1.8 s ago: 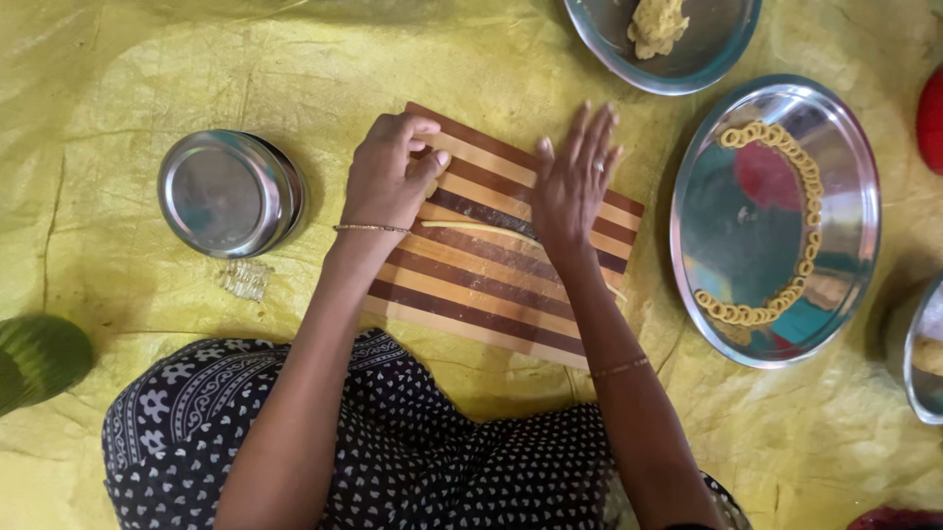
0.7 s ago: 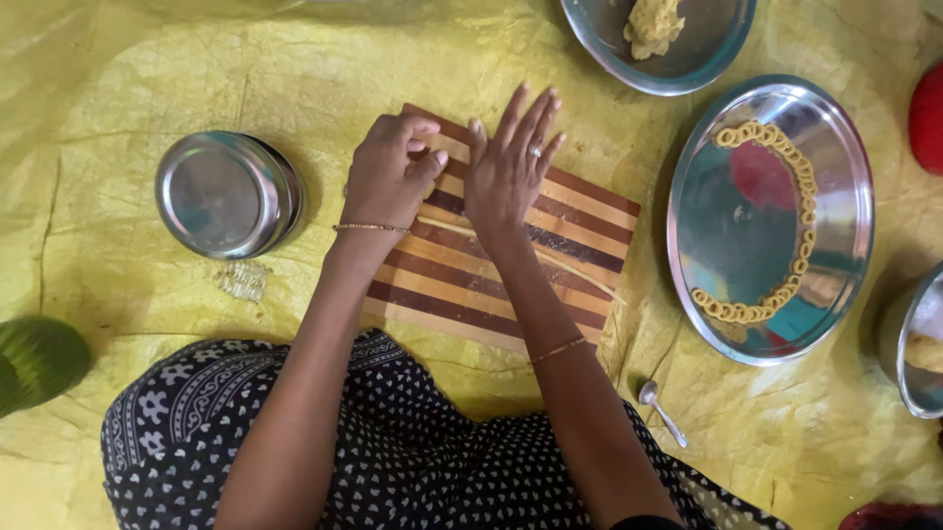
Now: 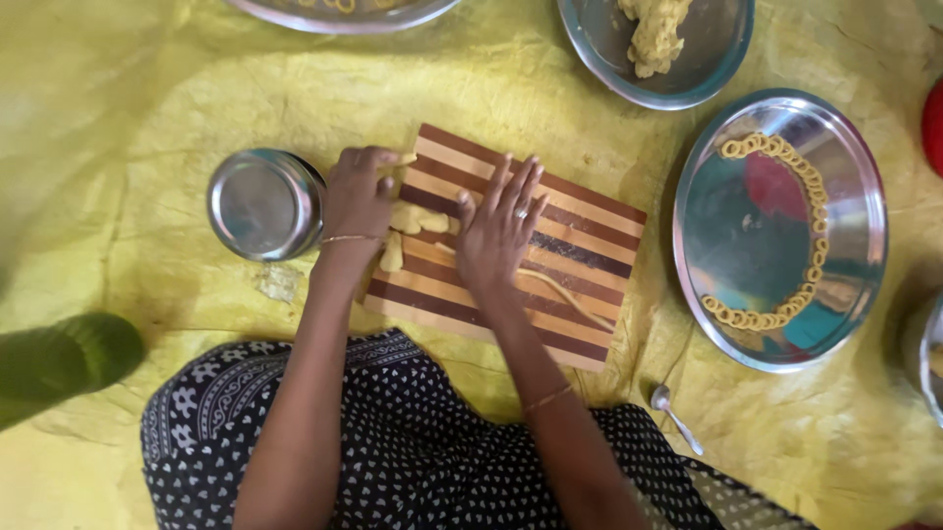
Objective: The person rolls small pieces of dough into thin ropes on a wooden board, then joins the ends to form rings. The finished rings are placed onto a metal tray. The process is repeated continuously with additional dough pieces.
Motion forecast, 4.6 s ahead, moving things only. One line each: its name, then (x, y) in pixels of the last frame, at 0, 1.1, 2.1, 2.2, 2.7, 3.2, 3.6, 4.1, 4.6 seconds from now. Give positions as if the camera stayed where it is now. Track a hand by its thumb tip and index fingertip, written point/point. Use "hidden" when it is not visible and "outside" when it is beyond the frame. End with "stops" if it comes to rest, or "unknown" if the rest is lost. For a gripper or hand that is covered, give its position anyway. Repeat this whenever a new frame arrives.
long thin dough rope: (528, 274) (548, 238) (518, 242) (521, 238) (508, 249) (517, 250) (518, 242) (524, 252) (523, 252)
left hand: (388, 181)/(390, 161) (416, 203)/(421, 184) (417, 197)/(420, 183) (424, 196)/(429, 187) (458, 216)/(470, 205) (462, 221)/(463, 212) (452, 200)/(451, 192) (461, 215)/(465, 199) (465, 221)/(472, 206)
right hand: (465, 187)/(511, 153) (480, 244)/(486, 223) (454, 247)/(456, 228) (460, 244)/(462, 228) (513, 228)/(497, 215) (513, 236)/(510, 206) (486, 231)/(486, 206) stops

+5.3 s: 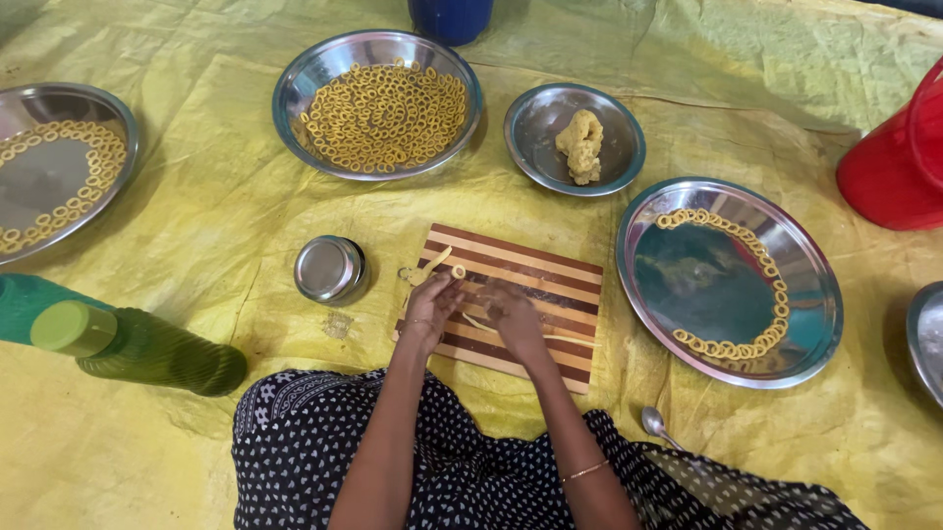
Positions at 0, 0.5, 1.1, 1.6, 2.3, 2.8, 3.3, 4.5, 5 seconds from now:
small dough ring: (458, 272) (458, 275) (462, 273) (460, 272) (457, 274) (457, 268) (457, 271) (476, 287) (488, 307)
left hand: (451, 271)/(455, 273) (459, 277)/(457, 273) (462, 273)/(463, 275) (463, 277)/(462, 273) (451, 266)/(458, 275) (461, 273)/(460, 272) (453, 266)/(460, 270) (473, 293)/(479, 283) (480, 310)/(485, 307)
right hand: (490, 307)/(479, 292) (535, 309)/(541, 290) (533, 305)/(538, 291) (533, 305)/(539, 291) (533, 305)/(539, 289) (533, 305)/(538, 290) (534, 305)/(540, 290) (517, 297)/(512, 286) (496, 309)/(487, 300)

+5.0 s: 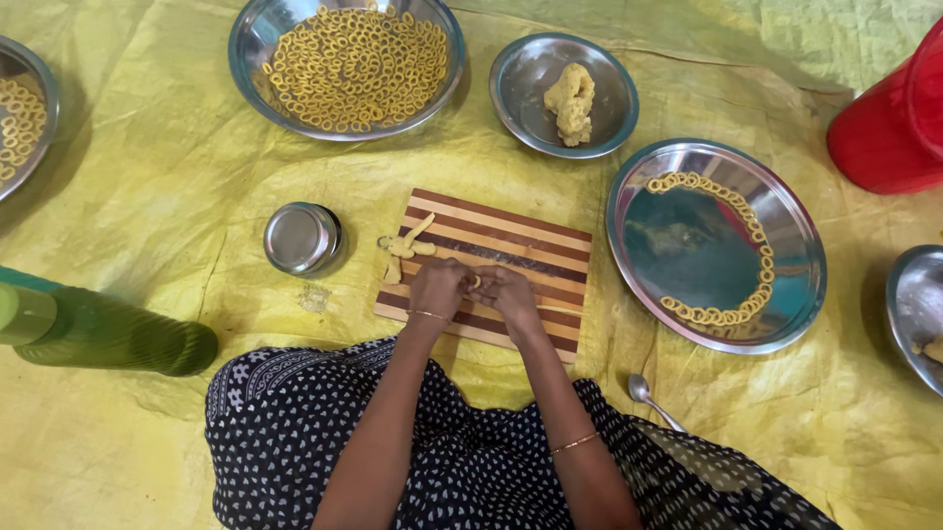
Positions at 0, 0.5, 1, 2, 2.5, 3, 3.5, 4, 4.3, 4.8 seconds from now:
long thin dough rope: (516, 302) (516, 302) (516, 302) (516, 302) (516, 302) (516, 302) (516, 302) (495, 314) (491, 313) (502, 319)
small dough ring: (474, 281) (568, 230) (658, 280) (661, 289) (661, 291) (656, 292) (645, 299) stops
left hand: (466, 284)/(471, 281) (443, 267)/(437, 258) (439, 263)/(440, 255) (440, 264)/(443, 257) (442, 265)/(442, 259) (441, 267)/(441, 260) (437, 267)/(440, 261) (428, 273)/(431, 267) (442, 285)/(443, 275) (500, 303)/(481, 259)
right hand: (483, 284)/(473, 273) (596, 230)/(579, 221) (671, 280)/(663, 271) (682, 288)/(665, 275) (680, 285)/(669, 275) (677, 287)/(663, 283) (660, 258)/(650, 242) (469, 317)/(466, 296) (505, 303)/(513, 287) (537, 262)/(545, 247)

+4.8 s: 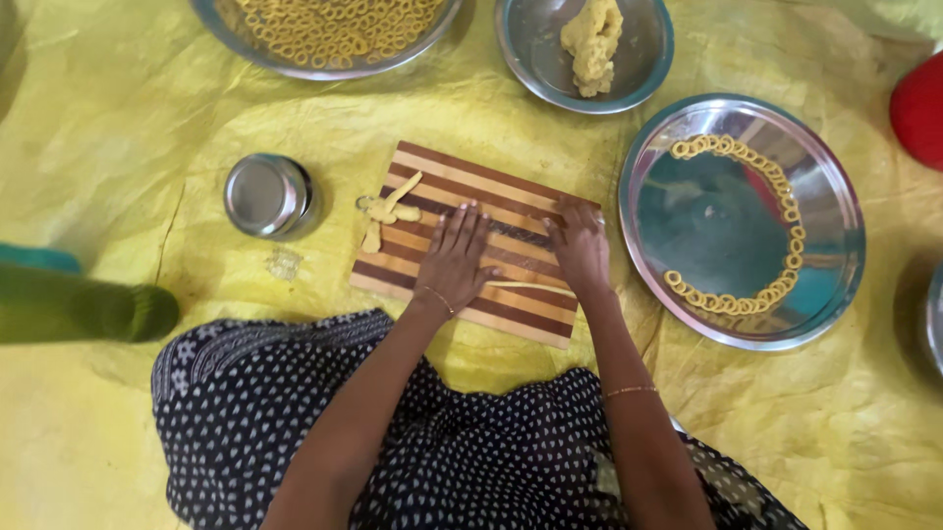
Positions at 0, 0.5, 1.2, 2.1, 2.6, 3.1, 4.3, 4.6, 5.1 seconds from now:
long thin dough rope: (501, 284) (507, 275) (508, 281) (501, 290) (499, 254) (497, 278) (503, 273) (504, 269) (497, 288)
left hand: (500, 266)/(483, 213) (510, 207)/(478, 158) (498, 203)/(459, 159) (486, 245)/(452, 199) (530, 216)/(498, 168) (523, 276)/(490, 225) (529, 267)/(502, 216) (531, 243)/(501, 194) (525, 296)/(503, 241)
right hand: (546, 222)/(557, 204) (543, 213)/(547, 210) stops

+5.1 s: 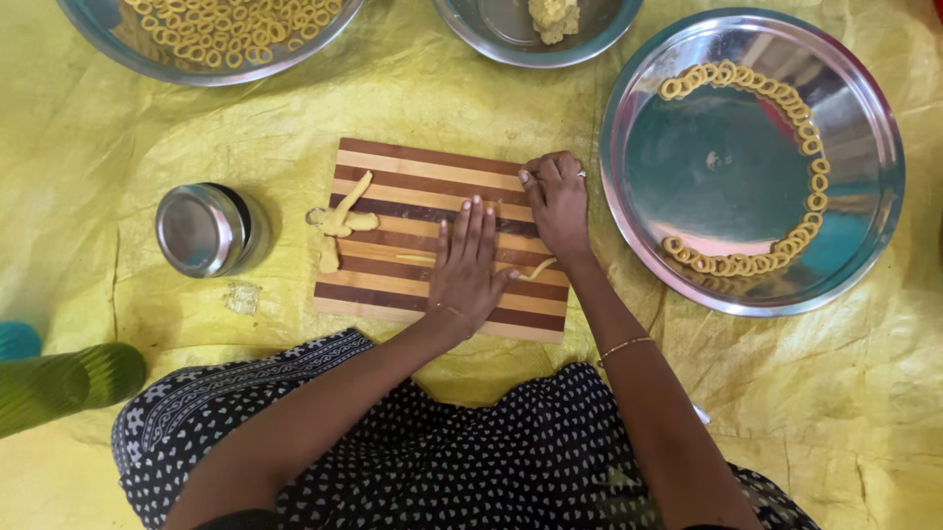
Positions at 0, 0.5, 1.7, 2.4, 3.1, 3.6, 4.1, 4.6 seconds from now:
long thin dough rope: (479, 269) (487, 246) (486, 257) (495, 250) (488, 250) (502, 242) (492, 248) (489, 258)
left hand: (519, 268)/(488, 210) (484, 165)/(443, 114) (356, 234)/(365, 225) (409, 216)/(419, 214) (427, 248)/(440, 241) (423, 240)/(431, 232) (429, 245)/(430, 231) (427, 251)/(432, 242)
right hand: (525, 174)/(530, 170) (525, 172)/(529, 170) (457, 256)/(459, 249) (451, 261)/(450, 253) (457, 242)/(452, 233) (452, 252)/(446, 232) (443, 259)/(443, 231) (447, 258)/(450, 228)

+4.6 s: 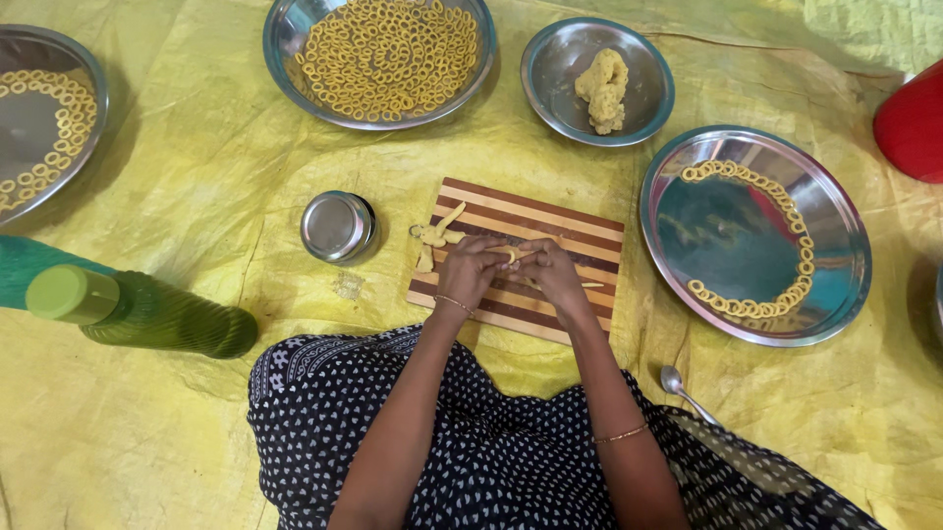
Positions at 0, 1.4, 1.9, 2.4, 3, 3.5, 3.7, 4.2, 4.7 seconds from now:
small dough ring: (510, 255) (486, 248) (481, 243) (481, 241) (483, 244) (488, 254) (495, 264) stops
left hand: (502, 264)/(508, 256) (486, 255)/(489, 249) (484, 246)/(486, 243) (482, 240)/(485, 238) (482, 247)/(487, 246) (486, 258)/(489, 255) (490, 265)/(492, 262) (492, 273)/(493, 268) (485, 265)/(489, 264)
right hand: (520, 268)/(521, 249) (507, 278)/(498, 267) (527, 270)/(546, 247) (523, 274)/(545, 246) (521, 277)/(545, 247) (525, 267)/(534, 259) (512, 271)/(505, 261) (503, 280)/(493, 259) (504, 271)/(497, 258)

